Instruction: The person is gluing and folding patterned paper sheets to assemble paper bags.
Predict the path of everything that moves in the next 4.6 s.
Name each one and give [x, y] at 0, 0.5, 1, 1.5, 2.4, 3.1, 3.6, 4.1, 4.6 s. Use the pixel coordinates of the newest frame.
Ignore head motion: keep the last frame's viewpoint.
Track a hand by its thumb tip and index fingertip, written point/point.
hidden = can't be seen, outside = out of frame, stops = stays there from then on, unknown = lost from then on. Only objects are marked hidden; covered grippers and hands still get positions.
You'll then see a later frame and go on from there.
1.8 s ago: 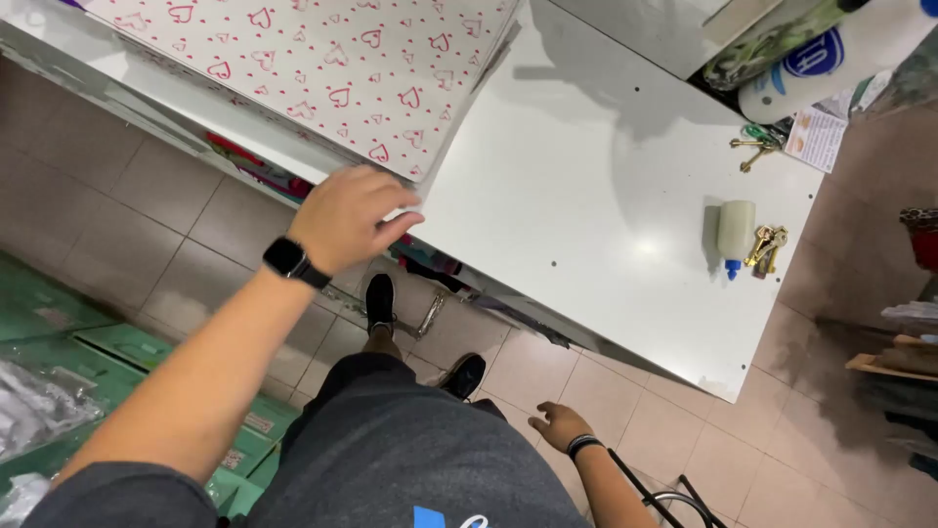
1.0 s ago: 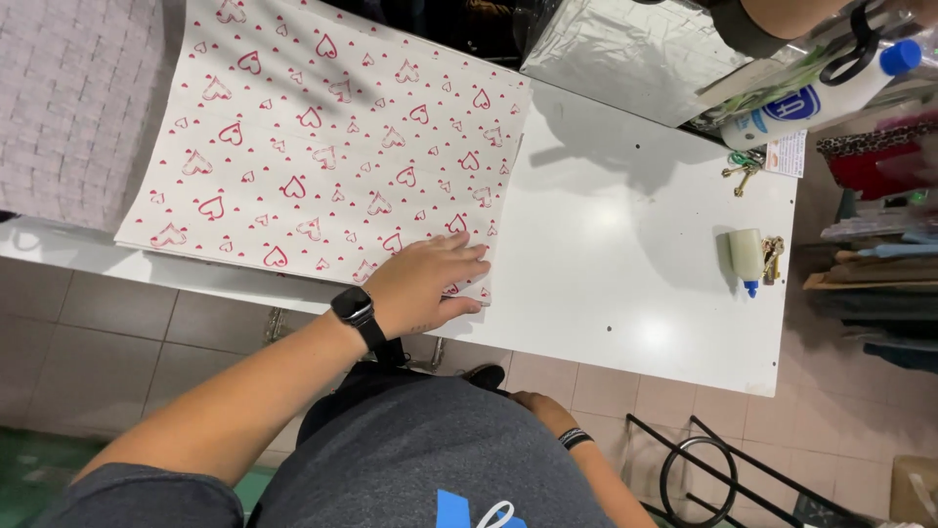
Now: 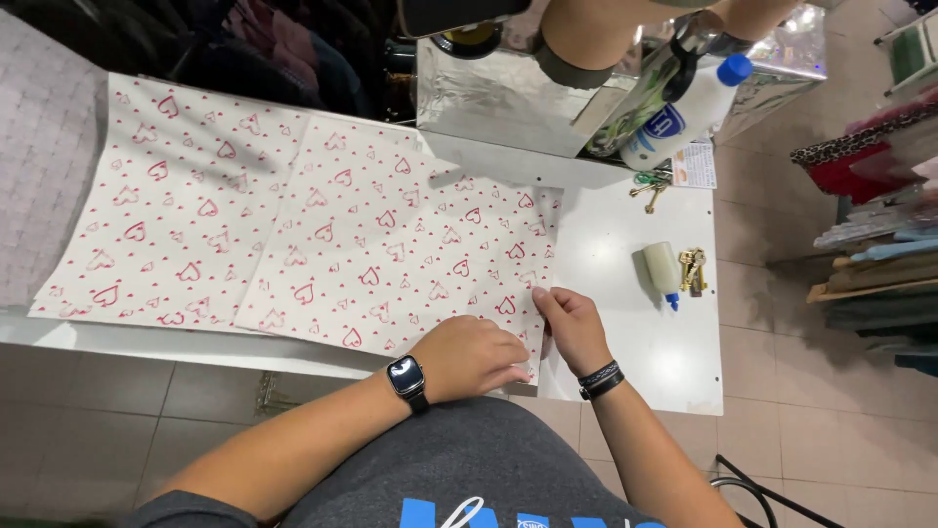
heart-patterned paper sheet: [407, 257] [449, 264] [442, 270] [442, 271] [440, 274] [441, 264] [438, 265] [436, 261] [433, 255]
small glue bottle with blue nozzle: [664, 271] [664, 271] [639, 245] [621, 171] [617, 169] [625, 203] [629, 237] [630, 273] [634, 306]
left hand: [524, 372]/[529, 358] [579, 299]/[580, 242] [580, 219]/[578, 181] [581, 217]/[569, 196] [578, 223]/[566, 204] [568, 220]/[571, 195] [577, 228]/[570, 190] stops
right hand: [541, 295]/[535, 308] [610, 272]/[618, 282] [634, 222]/[646, 234] [602, 173]/[608, 167] [600, 167]/[599, 172] [608, 201]/[604, 206] [611, 229]/[608, 244] [613, 269]/[608, 283] [616, 297]/[612, 309]

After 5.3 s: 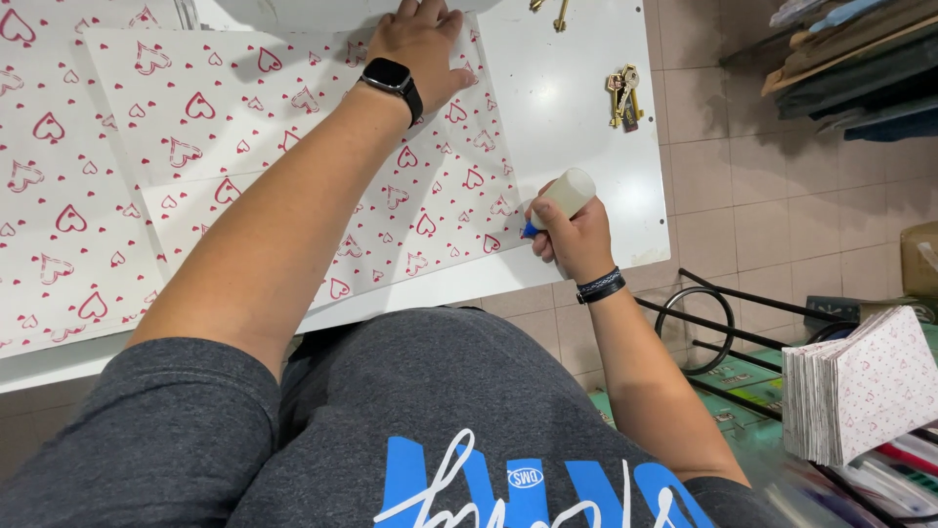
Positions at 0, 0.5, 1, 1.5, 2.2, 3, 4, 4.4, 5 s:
heart-patterned paper sheet: [305, 164] [308, 165] [308, 163] [329, 188] [372, 251] [472, 304] [480, 262] [490, 259] [469, 256]
small glue bottle with blue nozzle: [561, 201] [584, 194] [603, 168] [599, 141] [613, 134] stops
left hand: [472, 74]/[453, 25] [473, 75]/[456, 24] [472, 75]/[453, 26] [468, 80]/[447, 28] [446, 149]/[421, 98] [448, 281]/[377, 237] [433, 286]/[371, 267] [458, 252]/[436, 196] [446, 240]/[448, 208]
right hand: [536, 194]/[536, 213] [580, 179]/[568, 192] [587, 171]/[603, 180] [592, 148]/[618, 155] [604, 318]/[603, 325] [556, 287]/[556, 295] [570, 241]/[568, 238] [576, 241]/[573, 236] [512, 229]/[521, 195]

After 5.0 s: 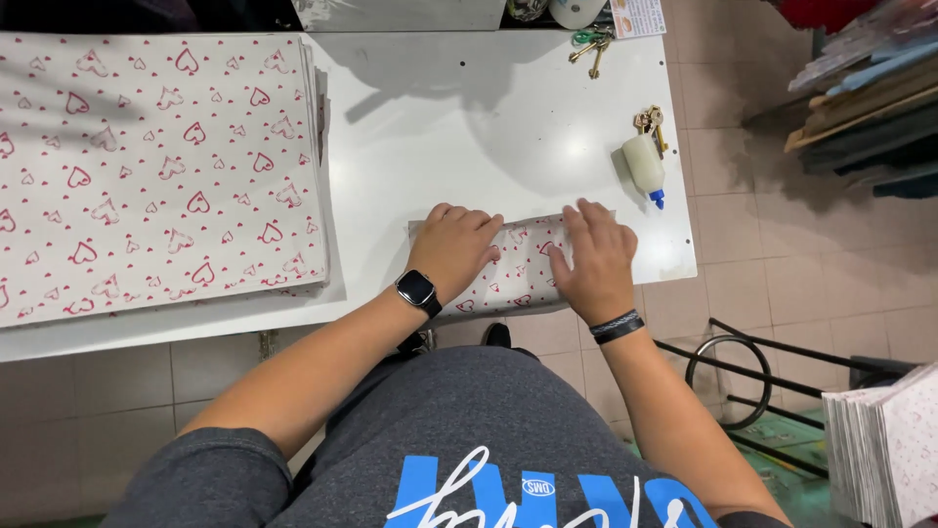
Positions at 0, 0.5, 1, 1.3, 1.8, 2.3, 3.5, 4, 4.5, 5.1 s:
right hand: [556, 241]/[566, 210] [508, 243]/[513, 217] [497, 267]/[508, 226] [496, 271]/[509, 226] [500, 276]/[509, 225] [503, 271]/[528, 225] [524, 263]/[512, 229] [524, 263]/[512, 229] [525, 267]/[509, 227] [527, 268]/[527, 229]

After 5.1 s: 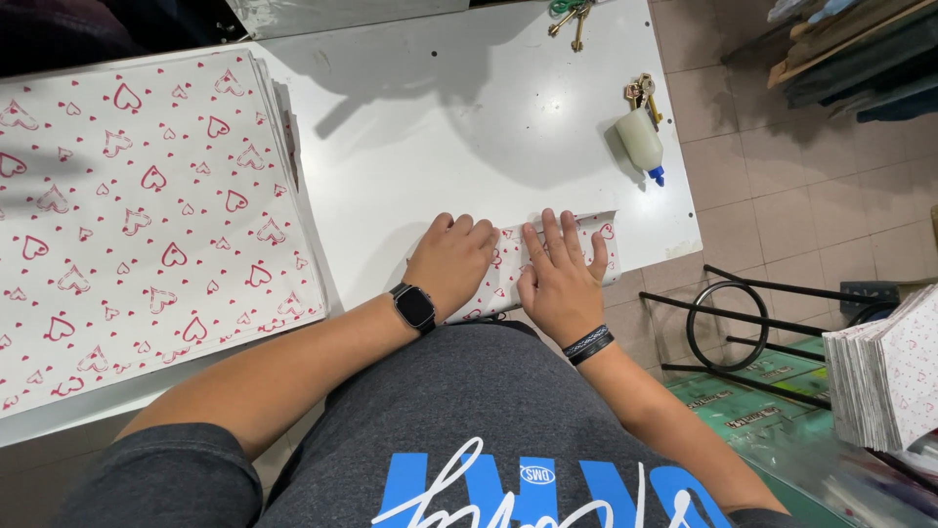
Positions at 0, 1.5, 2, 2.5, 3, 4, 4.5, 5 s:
heart-patterned paper sheet: [510, 267] [498, 274] [500, 273] [504, 269] [514, 268] [494, 272] [497, 272] [481, 282]
left hand: [490, 260]/[489, 242] [416, 283]/[411, 244] [431, 286]/[407, 246] [499, 293]/[500, 240] [468, 309]/[461, 245] [486, 323]/[483, 248] [442, 335]/[427, 259] [439, 297]/[436, 255]
right hand: [532, 269]/[527, 229] [565, 254]/[591, 214] [581, 245]/[608, 210] [516, 280]/[516, 233] [577, 248]/[591, 208] [518, 273]/[526, 224] [565, 247]/[589, 205] [520, 268]/[519, 223]

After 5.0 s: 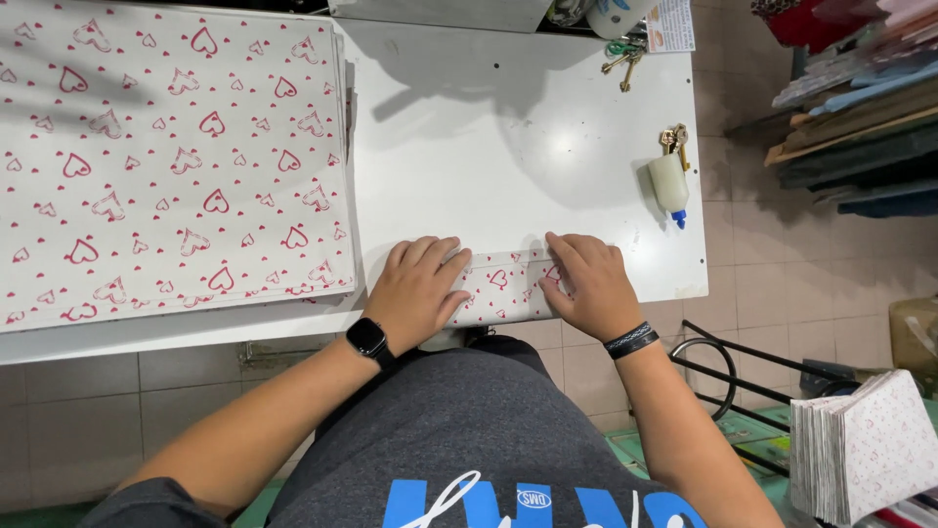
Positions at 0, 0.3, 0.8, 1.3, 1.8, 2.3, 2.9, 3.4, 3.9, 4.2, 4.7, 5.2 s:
heart-patterned paper sheet: [506, 287] [513, 297] [540, 336] [525, 372] [513, 435] [530, 467] [628, 429] [590, 373] [548, 325] [548, 325] [544, 304] [516, 299]
left hand: [465, 294]/[469, 253] [500, 292]/[495, 258] [547, 345]/[530, 348] [500, 405]/[491, 413] [432, 456]/[433, 452] [455, 466]/[447, 464] [524, 427]/[538, 424] [503, 423]/[519, 414] [491, 372]/[496, 358] [499, 349]/[492, 351] [482, 363]/[475, 353] [459, 449]/[458, 441]
right hand: [543, 282]/[549, 239] [534, 294]/[534, 263] [552, 345]/[554, 341] [590, 367]/[593, 363] [589, 425]/[589, 423] [614, 447]/[606, 442] [718, 412]/[719, 396] [660, 409]/[671, 383] [611, 354]/[610, 345] [585, 344]/[571, 348] [567, 310]/[567, 312] [567, 267]/[555, 266]

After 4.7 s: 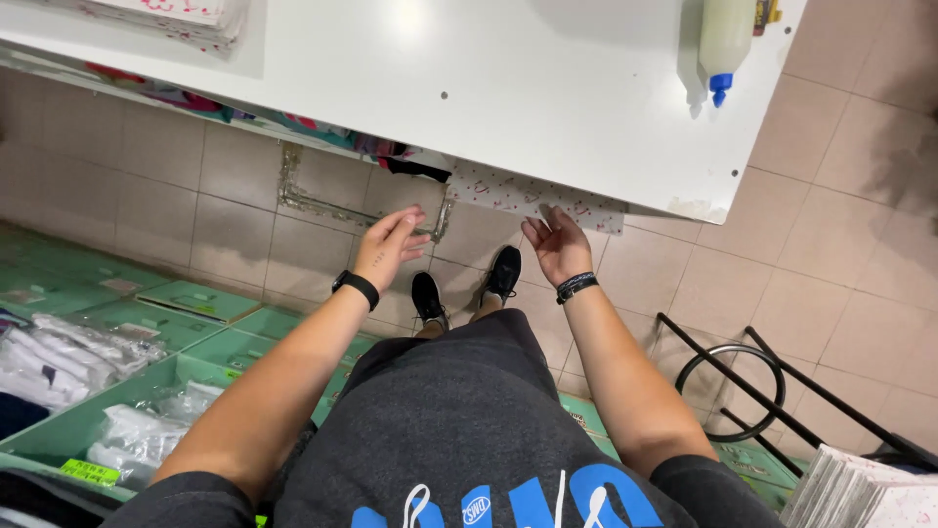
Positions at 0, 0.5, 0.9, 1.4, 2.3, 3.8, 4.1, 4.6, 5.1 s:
heart-patterned paper sheet: [531, 195] [502, 180] [495, 173] [495, 169] hidden hidden hidden hidden hidden
left hand: [412, 216]/[417, 209] [371, 303]/[379, 299] [368, 320]/[376, 317] [366, 339]/[371, 336] [512, 229]/[521, 200] [417, 302]/[408, 263] [385, 309]/[386, 293] [70, 491]/[255, 449] unknown
right hand: [555, 212]/[554, 214] [575, 160]/[563, 155] [549, 169]/[544, 173] [545, 176]/[540, 189] [539, 207]/[559, 198] [562, 287]/[556, 242] [569, 308]/[578, 285] [521, 261]/[538, 248] [395, 252]/[407, 242]

